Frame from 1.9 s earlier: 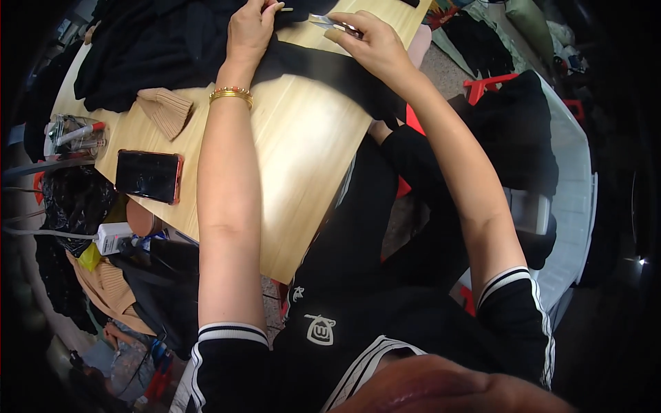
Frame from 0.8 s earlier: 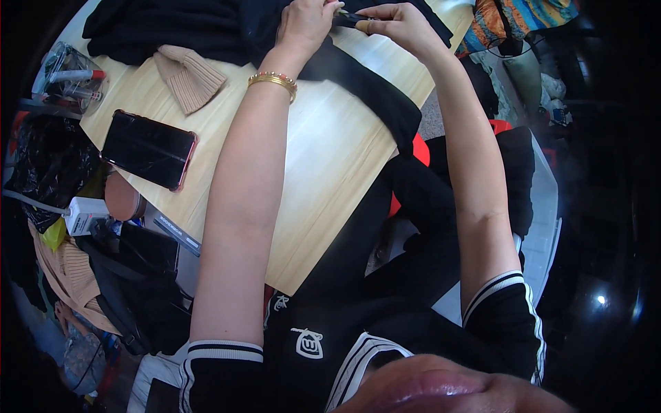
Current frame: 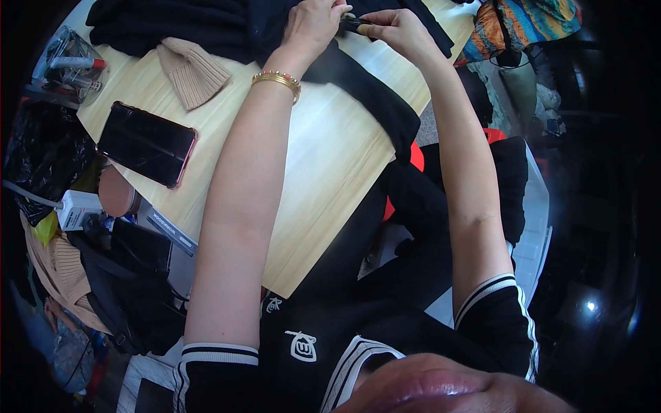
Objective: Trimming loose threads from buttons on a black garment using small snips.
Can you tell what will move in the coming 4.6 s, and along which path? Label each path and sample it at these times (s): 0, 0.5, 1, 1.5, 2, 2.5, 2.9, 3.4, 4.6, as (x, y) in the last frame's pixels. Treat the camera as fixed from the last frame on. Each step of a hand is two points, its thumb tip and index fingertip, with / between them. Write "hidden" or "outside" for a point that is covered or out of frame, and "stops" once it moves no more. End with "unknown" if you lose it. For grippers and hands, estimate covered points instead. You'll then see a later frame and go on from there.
small metal thread snips: (358, 22) (358, 22) (355, 24) (355, 29) (395, 63) (459, 227) hidden hidden hidden
black buttoned cardigan: (502, 178) (502, 178) (502, 178) (502, 178) (502, 178) (502, 178) (501, 247) (521, 306) (488, 288)
left hand: (346, 3)/(338, 3) (344, 2)/(337, 4) (345, 3)/(336, 5) (344, 3)/(336, 4) outside (410, 68)/(414, 61) (458, 211)/(470, 203) (475, 233)/(504, 206) (500, 153)/(515, 156)
right hand: (362, 27)/(360, 17) (363, 29)/(364, 20) (357, 31)/(356, 28) (363, 37)/(354, 24) (389, 71)/(385, 61) (456, 231)/(462, 219) (497, 259)/(500, 265) (549, 340)/(552, 328) (590, 322)/(593, 304)

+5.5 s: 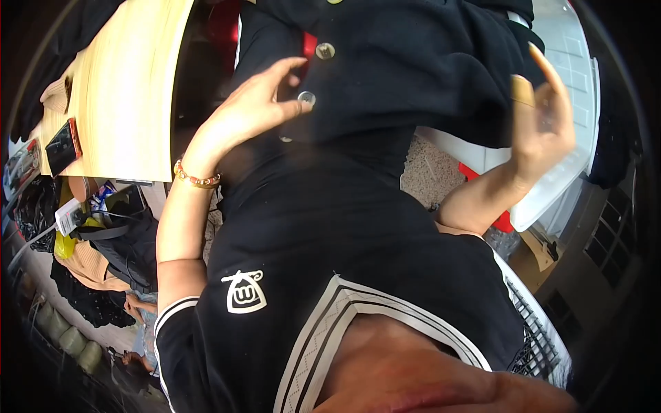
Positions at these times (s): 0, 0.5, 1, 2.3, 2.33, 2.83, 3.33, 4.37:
small metal thread snips: hidden (458, 133) (464, 95) (418, 75) (421, 77) (444, 75) (468, 77) hidden
black buttoned cardigan: (398, 72) (419, 58) (412, 95) (388, 88) (391, 89) (408, 86) (425, 92) (387, 98)
left hand: (306, 105)/(310, 62) (338, 70)/(341, 58) (338, 88)/(336, 83) (369, 54)/(379, 45) (371, 57)/(382, 48) (385, 62)/(396, 50) (396, 77)/(405, 49) (352, 56)/(360, 32)
right hand: (509, 74)/(538, 52) (452, 136)/(439, 122) (433, 86)/(437, 54) (394, 71)/(405, 39) (397, 72)/(404, 42) (413, 65)/(415, 47) (429, 67)/(430, 48) (419, 45)/(427, 38)

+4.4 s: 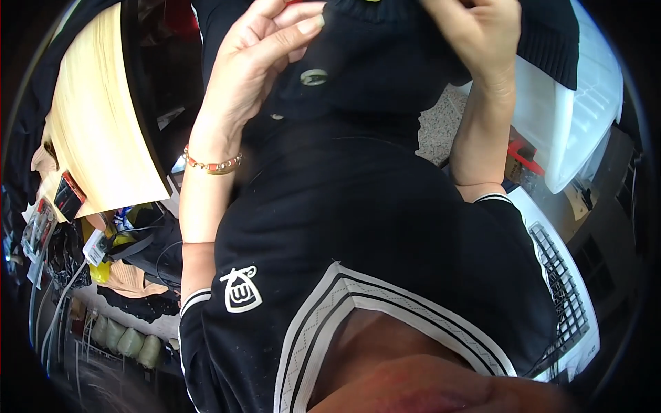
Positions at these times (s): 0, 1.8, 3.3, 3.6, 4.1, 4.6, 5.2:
small metal thread snips: hidden hidden (428, 19) (426, 13) (441, 31) (463, 25) (413, 28)
black buttoned cardigan: (372, 62) (419, 46) (395, 62) (393, 65) (387, 57) (397, 54) (383, 56)
left hand: (320, 14)/outside (345, 52)/outside (366, 15)/outside (367, 20)/outside outside outside (350, 11)/outside

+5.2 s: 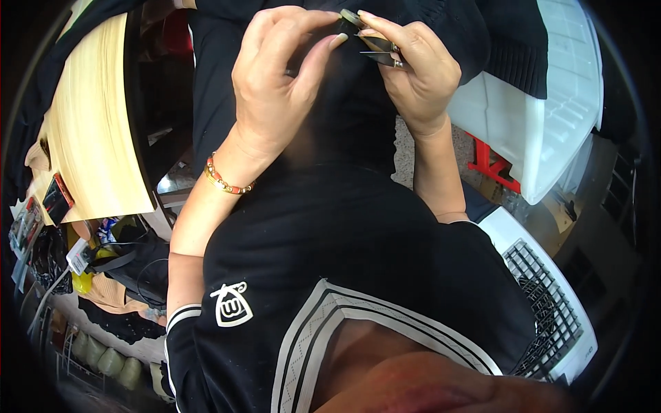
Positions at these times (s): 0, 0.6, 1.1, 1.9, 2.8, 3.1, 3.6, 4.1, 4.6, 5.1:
small metal thread snips: (385, 53) (405, 45) (417, 42) (382, 46) (395, 37) (394, 34) (383, 31) (396, 25) (393, 13) (386, 8)
left hand: (328, 39)/(330, 13) (346, 47)/(337, 19) (358, 38)/(345, 14) (333, 42)/(342, 26) (332, 25)/(341, 10) (335, 13)/(338, 6) (335, 6)/(336, 0) (323, 7)/(323, 2) (325, 4)/outside (330, 8)/(338, 2)
right hand: (371, 41)/(364, 16) (378, 41)/(363, 18) (373, 31)/(375, 3) (356, 51)/(352, 4) (373, 36)/(370, 11) (375, 38)/(385, 6) (377, 32)/(391, 10) (399, 34)/(424, 12) (397, 23)/(418, 2) (388, 11)/outside

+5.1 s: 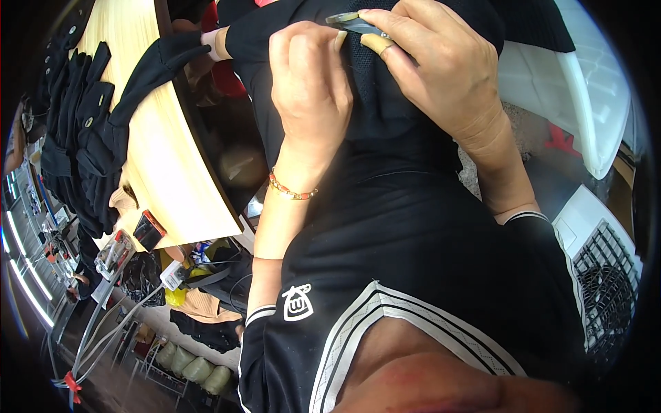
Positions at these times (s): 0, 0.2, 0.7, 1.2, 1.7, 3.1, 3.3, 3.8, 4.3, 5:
small metal thread snips: (364, 28) (370, 31) (391, 42) (412, 55) (372, 83) (342, 51) (336, 51) (385, 38) outside (433, 44)
black buttoned cardigan: (378, 88) (380, 91) (368, 94) (353, 102) (350, 115) (355, 99) (353, 100) (343, 101) (394, 70) (404, 76)
left hand: (334, 37)/(334, 32) (337, 40)/(333, 37) (290, 87)/(303, 67) (299, 92)/(286, 55) (304, 83)/(301, 52) (299, 49)/(296, 36) (298, 49)/(296, 35) (262, 36)/(259, 13) (288, 44)/(295, 16) (342, 38)/outside
right hand: (370, 27)/(375, 2) (375, 28)/(379, 10) (374, 7)/outside (365, 75)/(353, 23) (353, 72)/(320, 46) (346, 64)/(328, 30) (331, 55)/(324, 29) (336, 82)/(325, 31) outside (384, 39)/outside

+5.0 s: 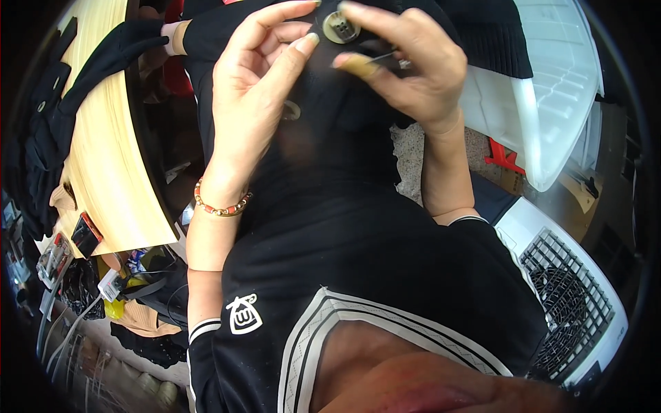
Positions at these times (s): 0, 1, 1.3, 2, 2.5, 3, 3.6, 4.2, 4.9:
small metal thread snips: (393, 59) (399, 33) (381, 41) (370, 35) (371, 32) (378, 30) (383, 32) (378, 25) (352, 14)
black buttoned cardigan: (356, 88) (358, 85) (350, 85) (358, 85) (359, 85) (360, 84) (363, 82) (348, 75) (341, 75)
left hand: (301, 44)/(302, 4) (332, 38)/(325, 22) (323, 25)/(316, 18) (310, 23)/(300, 24) (315, 26)/(308, 24) (316, 19)/(327, 2) unknown
right hand: (344, 50)/outside (355, 41)/(349, 11) (361, 53)/(364, 23) (369, 43)/(386, 16) (375, 33)/(384, 11) (375, 34)/(371, 21) (383, 38)/(388, 16) (373, 39)/(376, 8) (359, 24)/(359, 0)

